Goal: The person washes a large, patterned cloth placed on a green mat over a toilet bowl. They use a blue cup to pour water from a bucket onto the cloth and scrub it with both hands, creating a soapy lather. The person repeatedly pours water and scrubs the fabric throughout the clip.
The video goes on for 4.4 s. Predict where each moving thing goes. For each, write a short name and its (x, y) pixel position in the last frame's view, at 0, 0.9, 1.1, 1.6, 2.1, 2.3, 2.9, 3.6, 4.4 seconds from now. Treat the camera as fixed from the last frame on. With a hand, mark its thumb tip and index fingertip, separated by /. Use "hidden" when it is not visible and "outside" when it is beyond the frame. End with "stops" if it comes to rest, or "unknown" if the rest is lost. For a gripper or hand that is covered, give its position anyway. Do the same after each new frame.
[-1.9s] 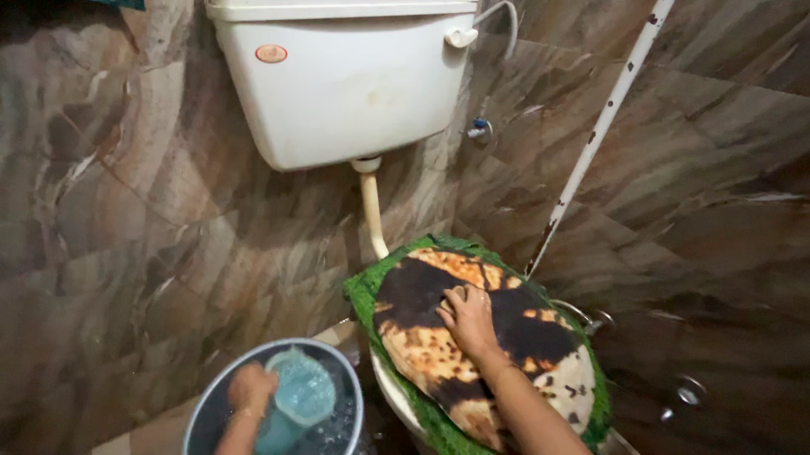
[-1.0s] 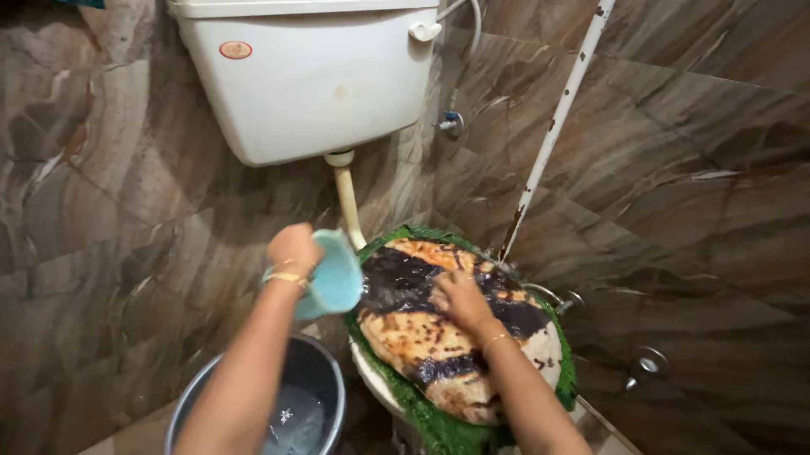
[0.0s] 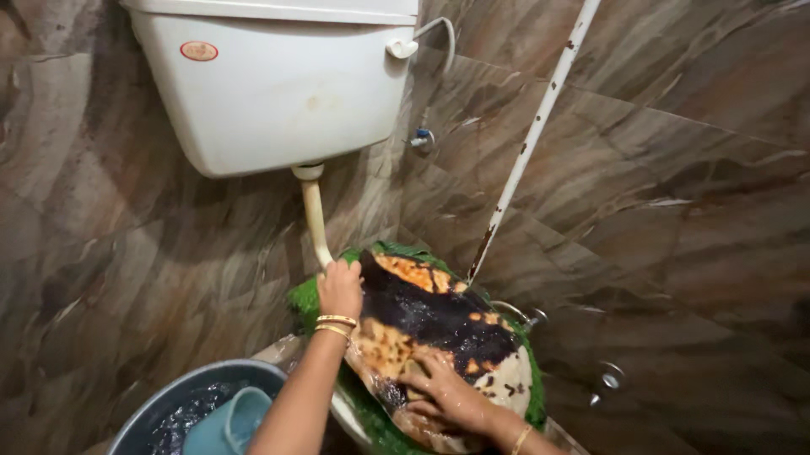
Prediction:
oval orange and black patterned cloth mat: (437, 341) (428, 327) stops
left hand: (360, 279)/(353, 276) (389, 293)/(379, 276) (394, 295)/(379, 277) (389, 297)/(379, 277) (402, 308)/(402, 285) (400, 307)/(402, 288) (412, 306)/(401, 280) (421, 317)/(421, 299) (347, 288)/(349, 273)
right hand: (413, 404)/(404, 375) (399, 325)/(398, 299) (420, 386)/(414, 352) (411, 366)/(414, 333) (414, 284)/(418, 264) (431, 371)/(432, 342) (434, 347)/(442, 326) (450, 382)/(466, 359) (388, 326)/(393, 303)

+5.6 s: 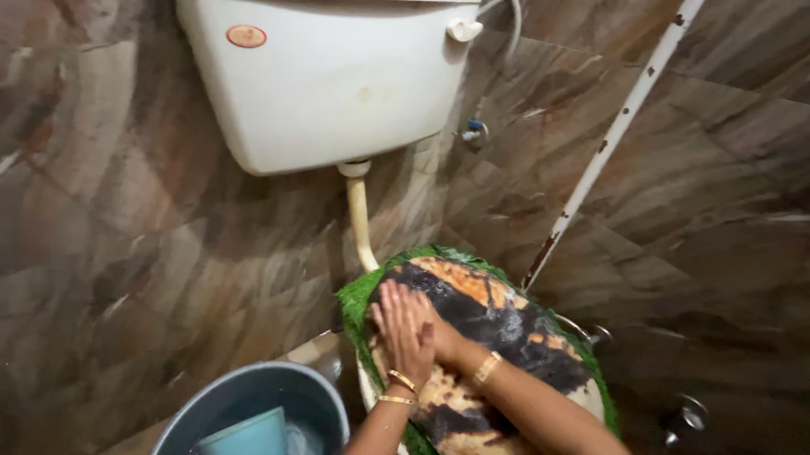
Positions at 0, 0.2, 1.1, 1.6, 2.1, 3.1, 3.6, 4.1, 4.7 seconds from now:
left hand: (429, 320)/(398, 284) (434, 314)/(409, 287) (434, 316)/(412, 297) (435, 316)/(409, 287) (433, 315)/(416, 292) (365, 298)/(395, 283) (429, 315)/(420, 296) (428, 321)/(424, 297) (430, 322)/(434, 301)
right hand: (399, 333)/(393, 301) (419, 285)/(420, 266) (487, 312)/(488, 290) (413, 310)/(413, 290) (461, 379)/(465, 351) (417, 346)/(404, 322) (477, 431)/(480, 396) (450, 416)/(447, 386) (448, 424)/(448, 394)

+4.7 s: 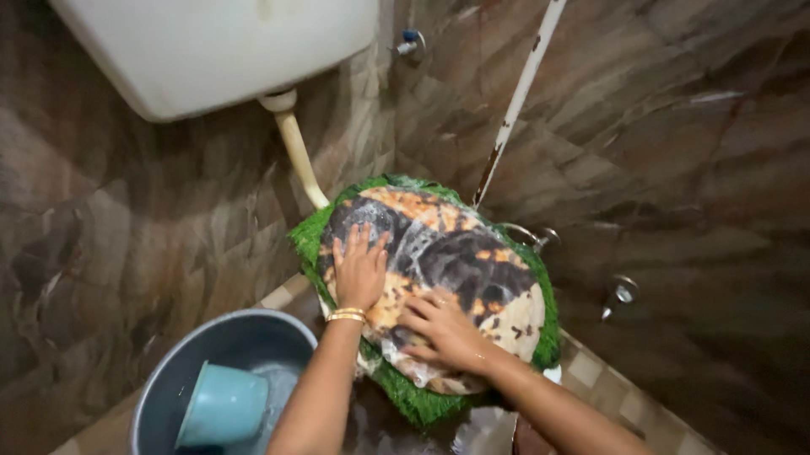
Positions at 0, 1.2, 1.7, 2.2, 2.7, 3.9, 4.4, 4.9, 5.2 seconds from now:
left hand: (384, 256)/(386, 235) (387, 257)/(386, 236) (387, 258)/(388, 236) (389, 257)/(380, 235) (390, 251)/(355, 223) (390, 253)/(365, 228) (463, 300)/(466, 272) (479, 286)/(489, 261) (413, 212)/(408, 210)
right hand: (411, 346)/(409, 319) (422, 365)/(427, 336) (416, 291)/(414, 264) (446, 247)/(456, 225) (382, 219)/(385, 198) (445, 289)/(433, 261) (474, 333)/(480, 306) (479, 320)/(498, 296) (478, 326)/(494, 297)

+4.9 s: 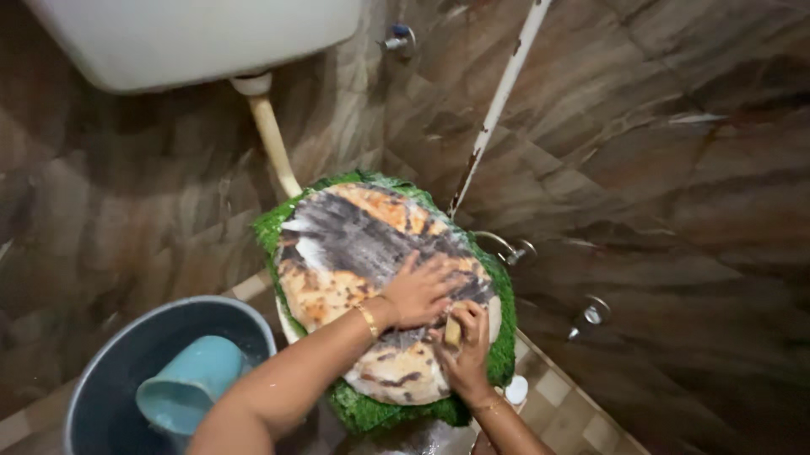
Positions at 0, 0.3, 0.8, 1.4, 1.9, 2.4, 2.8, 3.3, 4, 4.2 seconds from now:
small yellowish soap bar: (453, 331) (450, 336) (459, 333) (460, 336) (452, 333) (450, 332) (455, 333) (479, 325) (502, 324) (509, 322)
left hand: (440, 295)/(453, 270) (381, 212)/(378, 209) (453, 250)/(450, 243) (442, 297)/(450, 267) (399, 317)/(404, 282) (358, 269)/(352, 234) (416, 266)/(416, 236) (429, 365)/(437, 320) (446, 385)/(461, 338) (467, 293)/(472, 267)
right hand: (431, 332)/(452, 309) (429, 339)/(447, 310) (441, 335)/(456, 311) (437, 336)/(456, 311) (430, 336)/(448, 312) (433, 336)/(447, 312) (431, 340)/(452, 313) (458, 327)/(473, 304) (494, 321)/(506, 303) (495, 319)/(516, 304)

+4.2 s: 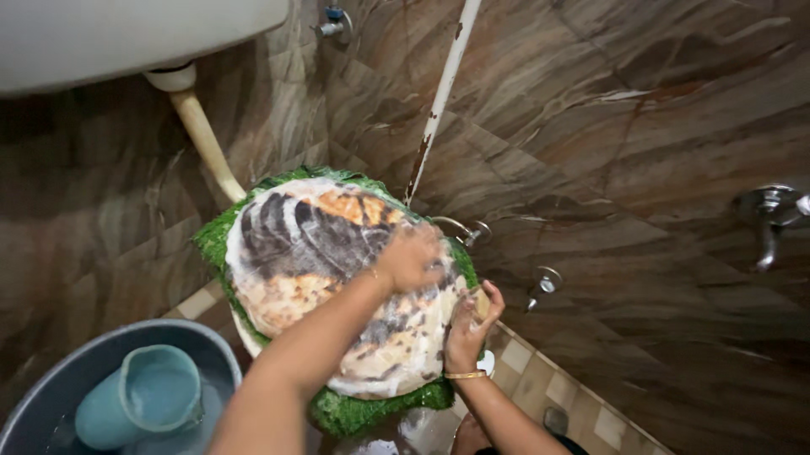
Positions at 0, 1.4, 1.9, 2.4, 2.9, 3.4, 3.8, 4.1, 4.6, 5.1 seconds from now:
oval orange and black patterned cloth mat: (344, 284) (361, 294) (362, 301) (367, 304) (359, 307) (353, 301) stops
small yellowish soap bar: (480, 303) (436, 310) (440, 310) (439, 303) (402, 296) (368, 290) (373, 292) (376, 292) (382, 294) (380, 316)
left hand: (437, 280)/(439, 254) (285, 224)/(251, 222) (285, 221)/(284, 222) (316, 230)/(315, 234) (331, 257)/(319, 235) (333, 262)/(333, 240) (339, 255)/(321, 234) (340, 253)/(320, 232) (352, 248)/(336, 234) (345, 252)/(332, 239)
right hand: (467, 302)/(485, 285) (415, 308)/(435, 287) (419, 310)/(439, 289) (420, 302)/(440, 282) (351, 305)/(356, 273) (362, 325)/(361, 297) (343, 229)/(349, 202) (350, 273)/(349, 241) (366, 301)/(375, 270) (369, 321)/(371, 289)

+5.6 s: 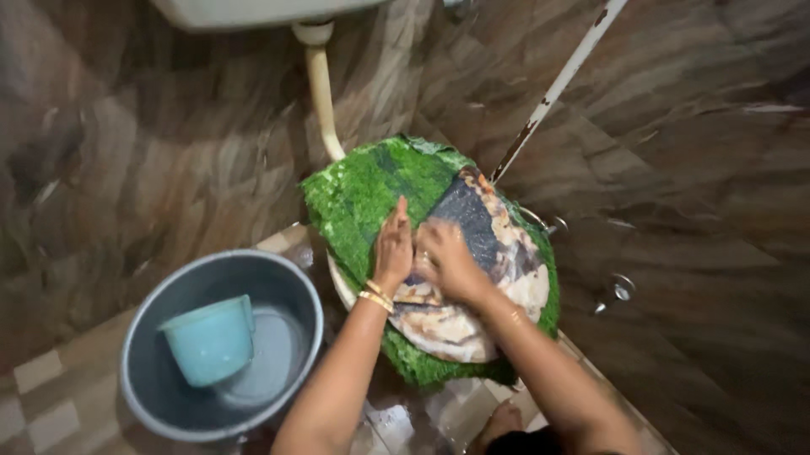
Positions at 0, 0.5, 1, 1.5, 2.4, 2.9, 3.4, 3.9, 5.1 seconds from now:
oval orange and black patterned cloth mat: (466, 272) (466, 272) (466, 272) (466, 272) (472, 268) (474, 290) (455, 268) (444, 269) (444, 229)
green artificial grass mat: (424, 253) (424, 253) (424, 253) (424, 253) (424, 253) (435, 264) (441, 269) (491, 326) (491, 326)
small yellowish soap bar: (423, 258) (419, 212) (457, 188) (475, 196) (486, 207) hidden hidden hidden hidden
left hand: (406, 219)/(405, 199) (396, 221)/(397, 196) (400, 222)/(399, 197) (415, 231)/(408, 203) (458, 289)/(457, 237) (452, 300)/(464, 276) (367, 176)/(361, 171) (441, 381)/(464, 329) (442, 254)/(436, 252)
right hand: (418, 260)/(421, 232) (414, 222)/(419, 201) (445, 200)/(454, 178) (459, 212)/(472, 185) (475, 209)/(489, 189) (492, 308)/(511, 290) (461, 327)/(474, 299) (483, 304)/(493, 280) (562, 264)/(568, 254)

